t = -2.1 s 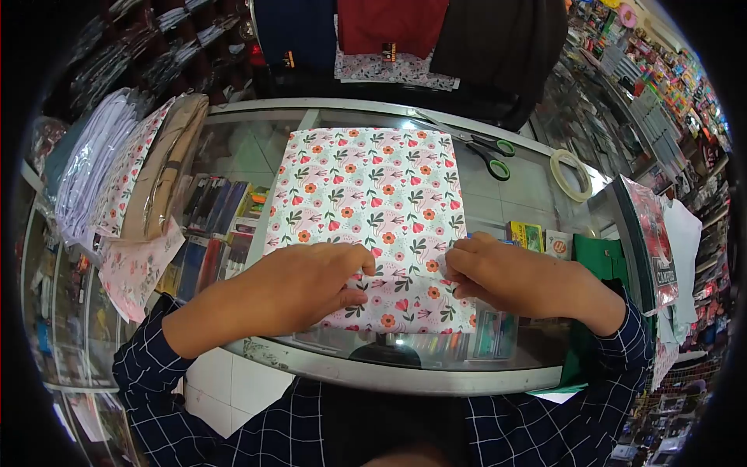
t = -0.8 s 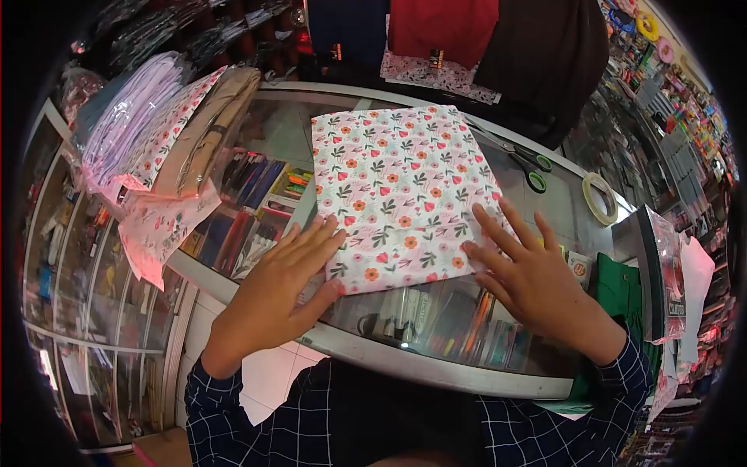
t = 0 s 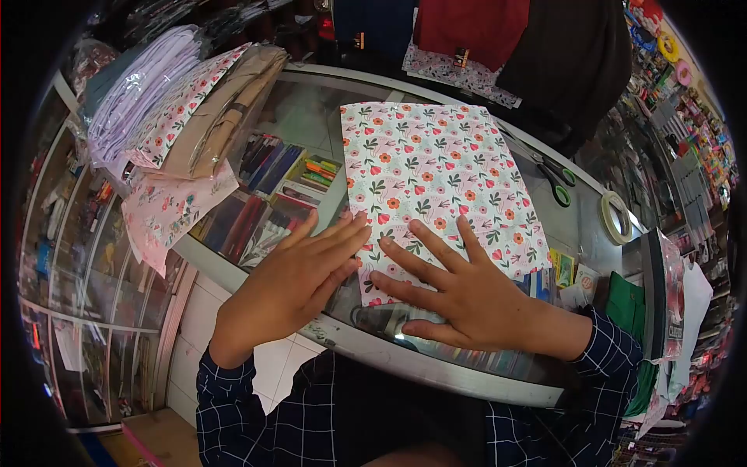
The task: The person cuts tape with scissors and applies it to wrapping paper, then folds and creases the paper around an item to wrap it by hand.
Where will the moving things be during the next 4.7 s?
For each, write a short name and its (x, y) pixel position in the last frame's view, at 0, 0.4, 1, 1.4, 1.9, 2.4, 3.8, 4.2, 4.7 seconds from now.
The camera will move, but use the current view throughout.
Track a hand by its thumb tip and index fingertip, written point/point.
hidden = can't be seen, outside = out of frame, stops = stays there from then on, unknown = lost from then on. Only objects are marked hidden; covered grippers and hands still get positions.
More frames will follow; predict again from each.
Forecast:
floral wrapping paper: (434, 196) (436, 199) (451, 199) (459, 197) (461, 198) (471, 190) (480, 179) (486, 177) (489, 182)
left hand: (357, 282)/(363, 232) (368, 292)/(378, 235) (377, 300)/(410, 253) (437, 382)/(438, 285) (446, 377)/(431, 289) (454, 268)/(477, 232) (481, 329)/(491, 276) (513, 332)/(500, 283) (527, 301)/(499, 289)
right hand: (404, 331)/(375, 280) (416, 342)/(395, 271) (526, 304)/(528, 245) (524, 309)/(532, 247) (498, 315)/(512, 248) (532, 277)/(530, 245) (544, 309)/(548, 280) (542, 312)/(535, 275) (542, 316)/(526, 283)

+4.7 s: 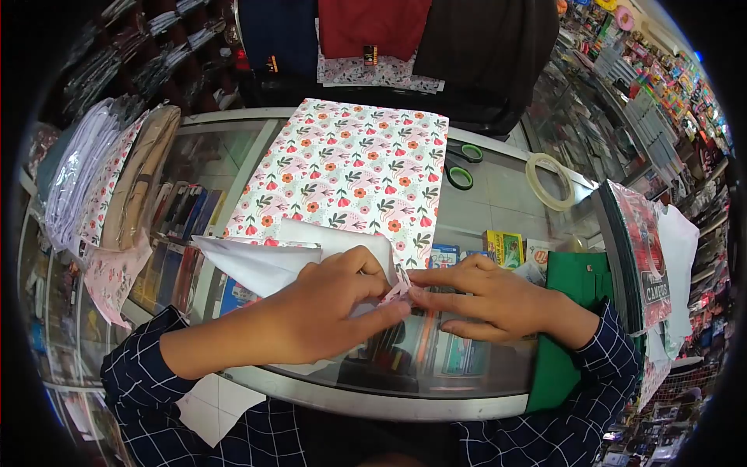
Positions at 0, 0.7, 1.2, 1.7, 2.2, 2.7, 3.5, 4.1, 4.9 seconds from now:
floral wrapping paper: (338, 196) (352, 200) (350, 203) (352, 203) (356, 202) (363, 206) (358, 201) (360, 199) (362, 206)
left hand: (399, 321)/(380, 307) (391, 299)/(352, 296) (378, 299)/(350, 295) (370, 297)/(348, 292) (361, 291)/(340, 283) (351, 298)/(335, 285) (363, 362)/(372, 316) (361, 370)/(367, 327) (362, 370)/(386, 318)
right hand: (449, 326)/(408, 297) (445, 331)/(407, 300) (441, 328)/(407, 304) (446, 333)/(405, 296) (440, 334)/(402, 294) (431, 348)/(393, 301) (441, 346)/(411, 313) (443, 349)/(397, 314) (438, 342)/(398, 310)

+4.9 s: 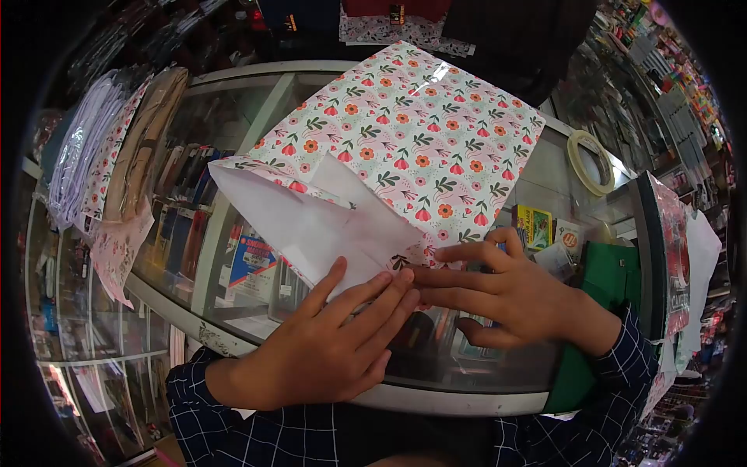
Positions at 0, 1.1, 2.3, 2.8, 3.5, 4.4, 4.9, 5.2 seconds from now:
floral wrapping paper: (388, 169) (386, 169) (386, 176) (380, 182) (381, 183) (382, 183) (387, 168) (388, 160)
left hand: (377, 355)/(408, 300) (380, 360)/(401, 306) (385, 361)/(403, 302) (359, 392)/(349, 309) (320, 321)/(317, 316) (356, 359)/(357, 316) (272, 276)/(253, 218) (283, 243)/(266, 144)
right hand: (462, 329)/(423, 292) (452, 283)/(423, 258) (441, 297)/(427, 257) (436, 335)/(413, 290) (438, 335)/(414, 296) (439, 338)/(405, 305) (447, 310)/(451, 288) (370, 247)/(376, 211)

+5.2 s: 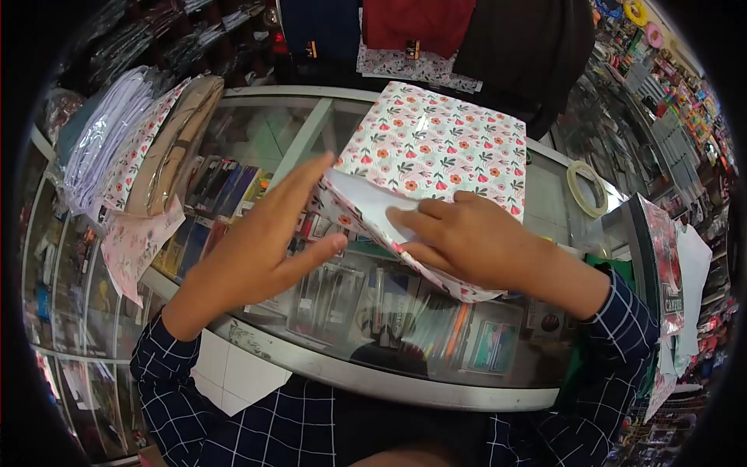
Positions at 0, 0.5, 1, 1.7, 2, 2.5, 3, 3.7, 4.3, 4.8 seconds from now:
floral wrapping paper: (432, 181) (418, 180) (405, 194) (408, 199) stops
left hand: (339, 245)/(329, 157) (336, 308)/(339, 190) (353, 380)/(356, 256) (384, 365)/(365, 284) (374, 360)/(363, 302) (365, 353)/(362, 304) (368, 355)/(362, 302) (368, 357)/(367, 293) (370, 355)/(358, 283) (373, 353)/(361, 281)
right hand: (410, 255)/(414, 225) (415, 270)/(364, 244) (403, 313)/(368, 288) (422, 292)/(387, 263) (421, 299)/(385, 271) (444, 242)/(424, 225) (440, 263)/(430, 235) (416, 294)/(379, 272) (386, 297)/(361, 265) (411, 242)/(393, 221)

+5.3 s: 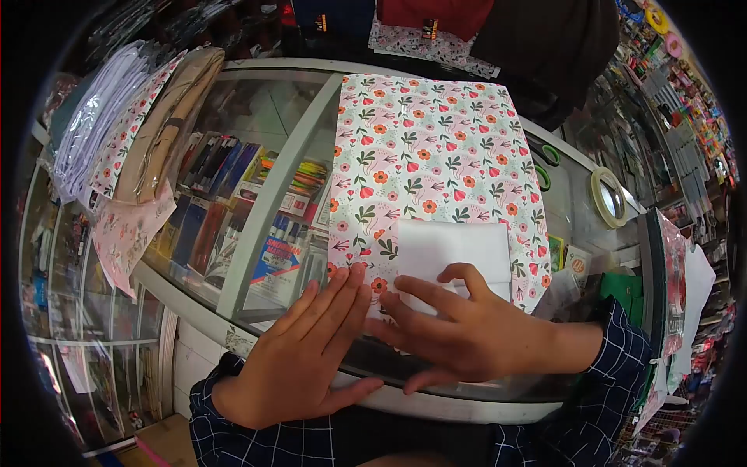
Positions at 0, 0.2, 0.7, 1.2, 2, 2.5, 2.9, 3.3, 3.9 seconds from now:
floral wrapping paper: (432, 201) (432, 203) (435, 209) (436, 229) (434, 226) (437, 229) (434, 224) (431, 229) (427, 229)
left hand: (378, 382)/(364, 291) (379, 386)/(377, 295) (375, 383)/(396, 324) (366, 346)/(356, 283) (363, 282)/(368, 247) (364, 304)/(363, 293) (355, 329)/(382, 308) (359, 342)/(389, 326) (343, 357)/(377, 340)
right hand: (411, 382)/(372, 324) (424, 398)/(386, 341) (505, 294)/(494, 242) (507, 351)/(503, 316) (507, 286)/(500, 237) (510, 302)/(514, 294) (500, 326)/(490, 307) (490, 334)/(467, 316) (461, 351)/(433, 316)

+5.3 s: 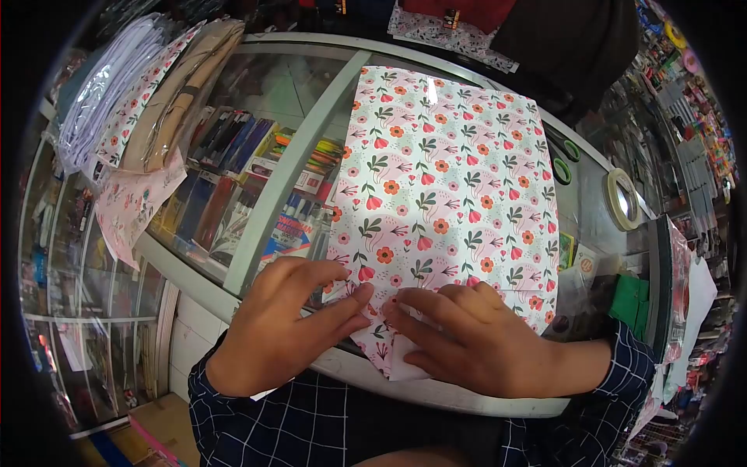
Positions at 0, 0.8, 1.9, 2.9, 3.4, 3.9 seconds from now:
left hand: (354, 326)/(361, 292) (372, 375)/(405, 333) (377, 376)/(415, 334) stops
right hand: (416, 362)/(394, 310) (484, 351)/(459, 323) (470, 359)/(450, 323) (477, 362)/(453, 331) (468, 366)/(442, 331) (471, 365)/(441, 333)

